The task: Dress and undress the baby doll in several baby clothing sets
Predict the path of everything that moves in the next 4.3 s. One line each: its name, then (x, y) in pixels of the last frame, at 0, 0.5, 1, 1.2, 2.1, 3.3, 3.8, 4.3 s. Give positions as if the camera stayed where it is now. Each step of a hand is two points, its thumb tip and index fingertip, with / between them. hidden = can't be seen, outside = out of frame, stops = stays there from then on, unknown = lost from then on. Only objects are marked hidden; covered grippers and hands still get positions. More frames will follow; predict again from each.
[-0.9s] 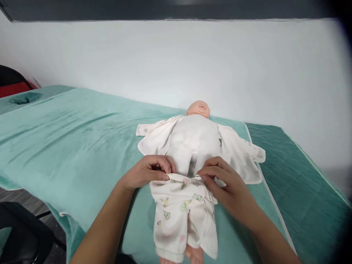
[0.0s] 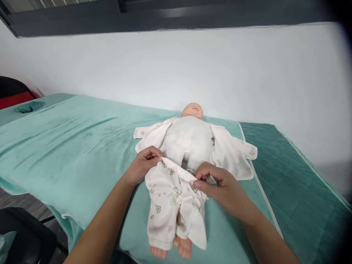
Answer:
white patterned baby pants: (176, 201) (179, 191) (183, 185) (183, 184) (184, 182) (184, 177) (185, 175) (188, 174)
left hand: (162, 159)/(160, 159) (160, 150)/(157, 151) (160, 146)/(157, 147) (162, 147)/(160, 148) (168, 136)/(168, 139) (165, 140)/(166, 140) (171, 144)/(175, 140) (170, 143)/(175, 136)
right hand: (193, 181)/(199, 186) (205, 163)/(206, 170) (218, 148)/(221, 147) (212, 145)/(216, 144) (209, 151)/(210, 150) (205, 147)/(207, 148) (204, 146)/(206, 142) (210, 142)/(206, 139)

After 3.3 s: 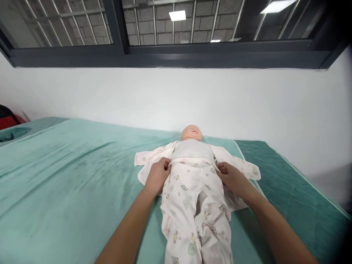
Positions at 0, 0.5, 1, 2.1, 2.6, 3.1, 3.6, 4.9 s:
white patterned baby pants: (195, 208) (197, 205) (201, 203) (197, 201) (195, 197) stops
left hand: (171, 166)/(171, 166) (179, 171)/(183, 166) (178, 171)/(182, 161) (182, 160)/(182, 160) (185, 153)/(180, 156) (185, 148)/(181, 153) (184, 147)/(186, 153) (183, 139)/(181, 145)
right hand: (213, 172)/(215, 171) (214, 172)/(214, 167) (220, 166)/(213, 163) (208, 161)/(209, 160) (206, 156)/(212, 162) (203, 153)/(209, 157) (202, 151)/(209, 157) (210, 144)/(205, 150)

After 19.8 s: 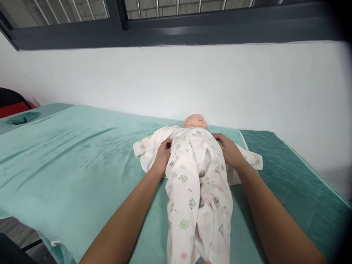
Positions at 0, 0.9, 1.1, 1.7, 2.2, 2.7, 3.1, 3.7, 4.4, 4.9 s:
white patterned baby pants: (198, 191) (203, 187) (203, 187) (203, 187) (202, 187) (198, 185) (195, 179) (196, 178) (195, 184) (192, 192)
left hand: (179, 147)/(176, 144) (181, 150)/(179, 147) (179, 149)/(180, 145) (178, 146)/(176, 144) (170, 142)/(171, 143) (176, 138)/(180, 135) (187, 130)/(183, 134) (185, 128)/(186, 127) (167, 161)/(171, 156) (169, 263)/(172, 259)
right hand: (213, 142)/(210, 139) (211, 136)/(214, 140) (211, 137)/(213, 140) (211, 138)/(213, 140) (210, 137)/(212, 140) (210, 138)/(205, 135) (207, 135)/(209, 139) (209, 134)/(208, 135) (235, 244)/(234, 224) outside

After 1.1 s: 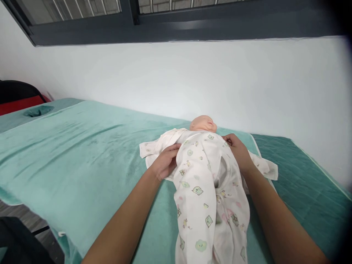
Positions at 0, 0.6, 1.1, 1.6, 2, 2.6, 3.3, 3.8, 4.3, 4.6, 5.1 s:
white patterned baby pants: (210, 194) (209, 194) (208, 193) (204, 191) (201, 185) (202, 184) (203, 192) (200, 201) (198, 220) (195, 208) (196, 217)
left hand: (186, 152)/(187, 147) (186, 148)/(183, 145) (177, 143)/(178, 145) (184, 139)/(188, 137) (196, 132)/(191, 136) (193, 129)/(194, 128) (173, 163)/(178, 158) outside outside outside outside
right hand: (221, 141)/(223, 143) (220, 142)/(223, 144) (220, 141)/(222, 143) (221, 141)/(214, 138) (217, 139)/(219, 143) (220, 137)/(217, 138) (246, 263)/(245, 240) outside outside outside outside

